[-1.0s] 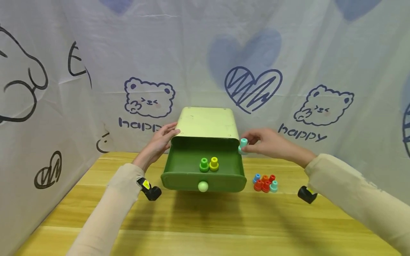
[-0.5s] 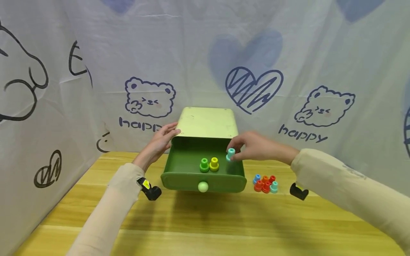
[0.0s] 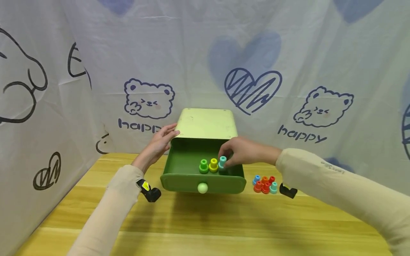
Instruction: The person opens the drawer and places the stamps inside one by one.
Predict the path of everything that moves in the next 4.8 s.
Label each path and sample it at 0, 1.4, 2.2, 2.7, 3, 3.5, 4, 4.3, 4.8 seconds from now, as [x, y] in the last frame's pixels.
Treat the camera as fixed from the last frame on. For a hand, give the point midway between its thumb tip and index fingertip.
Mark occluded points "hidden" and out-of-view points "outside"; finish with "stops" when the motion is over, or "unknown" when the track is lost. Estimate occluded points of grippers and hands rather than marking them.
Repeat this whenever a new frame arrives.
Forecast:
green top drawer: [203, 172] [203, 172] [203, 172] [204, 173] [204, 173] [204, 163] [205, 157] [206, 154] [206, 148]
right hand: [220, 163] [223, 154] [208, 184] [200, 193] [199, 190] [199, 178] [201, 168] [201, 164] [202, 156]

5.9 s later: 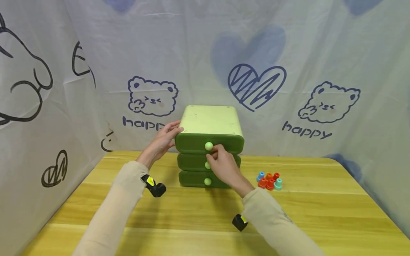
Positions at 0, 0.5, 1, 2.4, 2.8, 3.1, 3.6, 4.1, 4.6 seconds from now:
green middle drawer: [208, 162] [207, 162] [208, 162] [208, 170] [208, 172] [207, 174] [209, 178] [208, 181] [208, 184]
right hand: [207, 151] [209, 165] [206, 168] [206, 176] [206, 178] [204, 181] [205, 190] [203, 198] [204, 205]

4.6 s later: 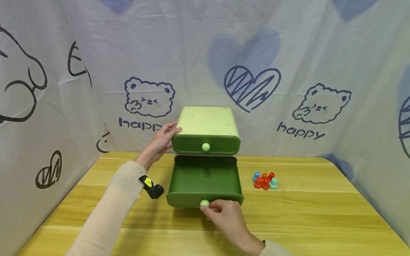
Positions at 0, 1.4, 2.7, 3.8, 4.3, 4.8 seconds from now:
teal stamp: [274, 183] [274, 183] [273, 184] [277, 178] [272, 172] [261, 170]
right hand: [201, 204] [264, 173] [269, 179] [273, 175] [268, 170] [256, 167]

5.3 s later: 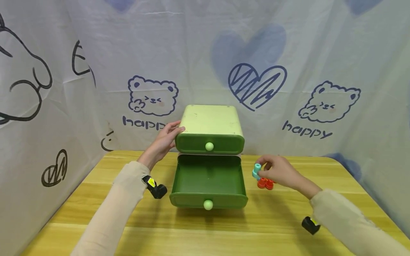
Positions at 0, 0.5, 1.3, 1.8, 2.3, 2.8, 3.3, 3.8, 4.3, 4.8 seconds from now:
teal stamp: [256, 170] [247, 168] [224, 179] [214, 181] [211, 181] stops
right hand: [253, 168] [244, 166] [223, 177] [214, 178] [210, 177] [211, 176] [221, 167] [244, 161] [261, 165] [267, 174]

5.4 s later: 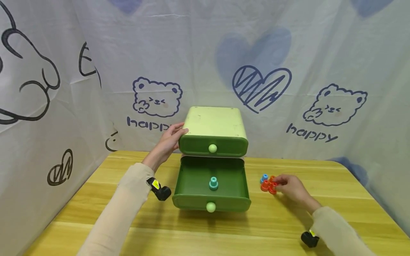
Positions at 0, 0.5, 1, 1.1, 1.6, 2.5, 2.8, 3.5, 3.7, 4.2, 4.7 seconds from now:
red stamp: [273, 188] [273, 190] [277, 189] [277, 187] [274, 185] [264, 180] [262, 178] [253, 172] [247, 172] [236, 176] [228, 180]
right hand: [269, 183] [269, 185] [272, 184] [272, 183] [268, 182] [259, 178] [256, 176] [249, 172] [243, 171] [233, 174] [226, 178]

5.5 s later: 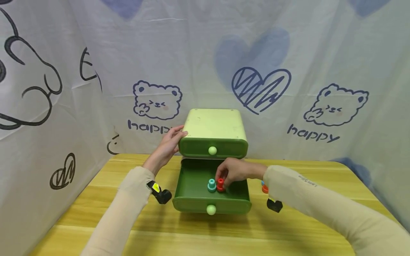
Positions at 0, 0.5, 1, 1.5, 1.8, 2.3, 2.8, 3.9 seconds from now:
right hand: [219, 182] [219, 181] [227, 174] [247, 162] [256, 162] [264, 170] [262, 180] [260, 185]

